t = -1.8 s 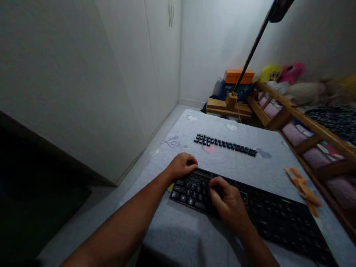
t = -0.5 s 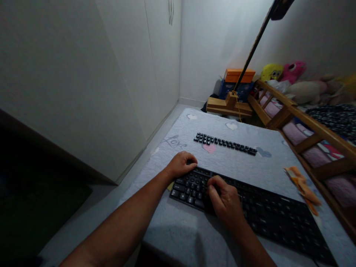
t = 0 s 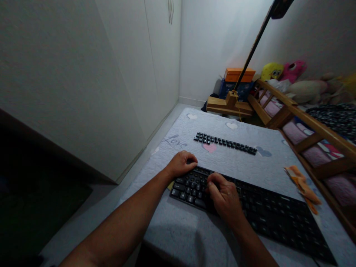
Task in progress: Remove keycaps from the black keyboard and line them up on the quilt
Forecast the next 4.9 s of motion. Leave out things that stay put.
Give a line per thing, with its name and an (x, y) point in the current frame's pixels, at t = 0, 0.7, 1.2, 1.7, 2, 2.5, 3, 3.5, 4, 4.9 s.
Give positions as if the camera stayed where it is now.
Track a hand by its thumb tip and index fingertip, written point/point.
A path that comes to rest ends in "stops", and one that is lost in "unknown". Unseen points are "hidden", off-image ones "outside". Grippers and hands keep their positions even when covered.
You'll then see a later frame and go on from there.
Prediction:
wire keycap puller with black handle: (218, 187) (214, 190) (215, 189) (218, 189) (218, 190) (217, 189) (218, 188) (217, 185) (215, 183) (217, 180)
right hand: (211, 183)/(208, 188) (210, 186)/(207, 191) (211, 184)/(206, 186) (212, 184)/(206, 185) (209, 186)/(207, 186) (210, 188)/(204, 188) (212, 186)/(208, 186) (211, 183)/(208, 185) (207, 182)/(206, 181) (208, 181)/(207, 181)

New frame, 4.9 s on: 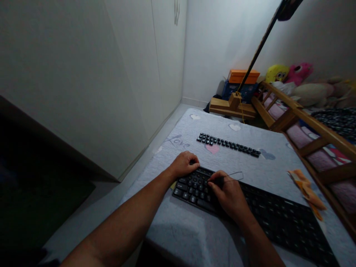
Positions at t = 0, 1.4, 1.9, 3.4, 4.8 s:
wire keycap puller with black handle: (220, 181) (224, 176) (226, 178) (217, 172) (224, 147)
black keycap: (204, 185) (209, 173) (209, 172) (208, 171) (216, 144)
left hand: (198, 165)/(198, 166) (207, 179)/(209, 172) (207, 176)/(208, 171) (210, 175)/(210, 170) (199, 162)/(201, 160)
right hand: (211, 182)/(210, 182) (212, 175)/(212, 176) (216, 176)/(215, 176) (212, 174)/(209, 171) (218, 147)/(216, 145)

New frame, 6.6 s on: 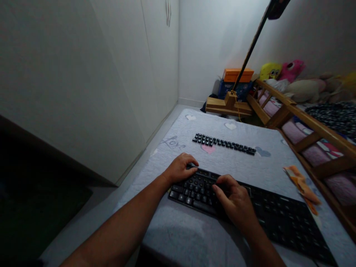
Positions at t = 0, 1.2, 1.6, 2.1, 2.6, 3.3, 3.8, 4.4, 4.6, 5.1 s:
wire keycap puller with black handle: (225, 188) (226, 194) (225, 192) (225, 192) (225, 191) (224, 191) (222, 189) (221, 189) (220, 188) (220, 181)
right hand: (215, 186)/(216, 188) (218, 188)/(215, 190) (218, 185)/(213, 187) (217, 187)/(216, 195) (220, 189)/(215, 190) (214, 189)/(214, 189) (213, 187)/(213, 187) (212, 189)/(210, 187) (211, 188)/(209, 187) (211, 184)/(210, 183)

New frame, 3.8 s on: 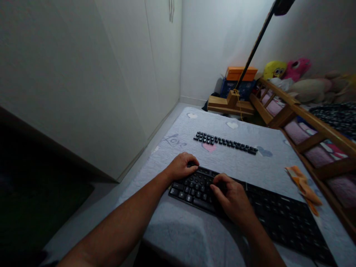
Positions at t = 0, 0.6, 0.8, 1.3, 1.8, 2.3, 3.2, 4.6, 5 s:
wire keycap puller with black handle: (222, 188) (221, 187) (220, 186) (221, 180) (221, 177) (225, 175) (224, 181) (228, 150) (221, 142)
black keycap: hidden hidden hidden (208, 186) (208, 186) (211, 180) (209, 177) (217, 148) (216, 144)
left hand: (196, 168)/(198, 167) (196, 168)/(198, 166) (196, 168)/(198, 166) (196, 168)/(198, 167) (196, 169)/(198, 166) (197, 169)/(199, 166) (208, 181)/(208, 176) (199, 162)/(200, 158) (197, 161)/(199, 158)
right hand: (213, 185)/(213, 186) (212, 187)/(211, 185) (212, 186)/(210, 185) (212, 182)/(210, 181) (212, 181)/(210, 181) (214, 178)/(213, 178) (212, 180)/(210, 179) (220, 150)/(219, 148) (218, 144)/(217, 143)

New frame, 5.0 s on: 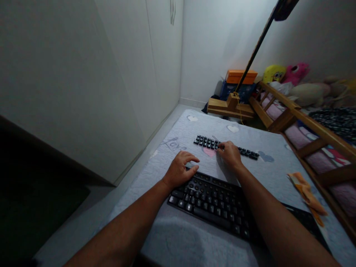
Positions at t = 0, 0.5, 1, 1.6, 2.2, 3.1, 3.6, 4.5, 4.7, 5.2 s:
wire keycap puller with black handle: (222, 146) (222, 147) (222, 146) (221, 147) (236, 143) (237, 202) (232, 203) (233, 203) (234, 202) (232, 205)
right hand: (219, 149)/(218, 147) (219, 149)/(218, 147) (219, 150)/(218, 147) (219, 150)/(217, 147) (230, 143)/(225, 148) (225, 198)/(224, 200) (221, 199)/(222, 201) (225, 199)/(224, 206) (226, 197)/(225, 203) (224, 198)/(222, 205)

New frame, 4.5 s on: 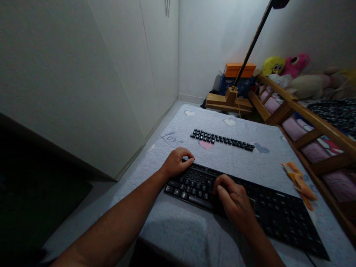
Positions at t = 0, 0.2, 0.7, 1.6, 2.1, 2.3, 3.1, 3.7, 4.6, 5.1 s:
wire keycap puller with black handle: (225, 190) (227, 189) (224, 191) (221, 192) (224, 193) (222, 193) (222, 193) (226, 187) (223, 183) (222, 182)
right hand: (218, 186)/(217, 193) (220, 184)/(218, 190) (217, 186)/(215, 192) (217, 190)/(215, 195) (218, 187)/(213, 190) (216, 191)/(214, 196) (217, 191)/(214, 195) (221, 187)/(218, 189) (215, 185)/(214, 183) (213, 183)/(212, 182)

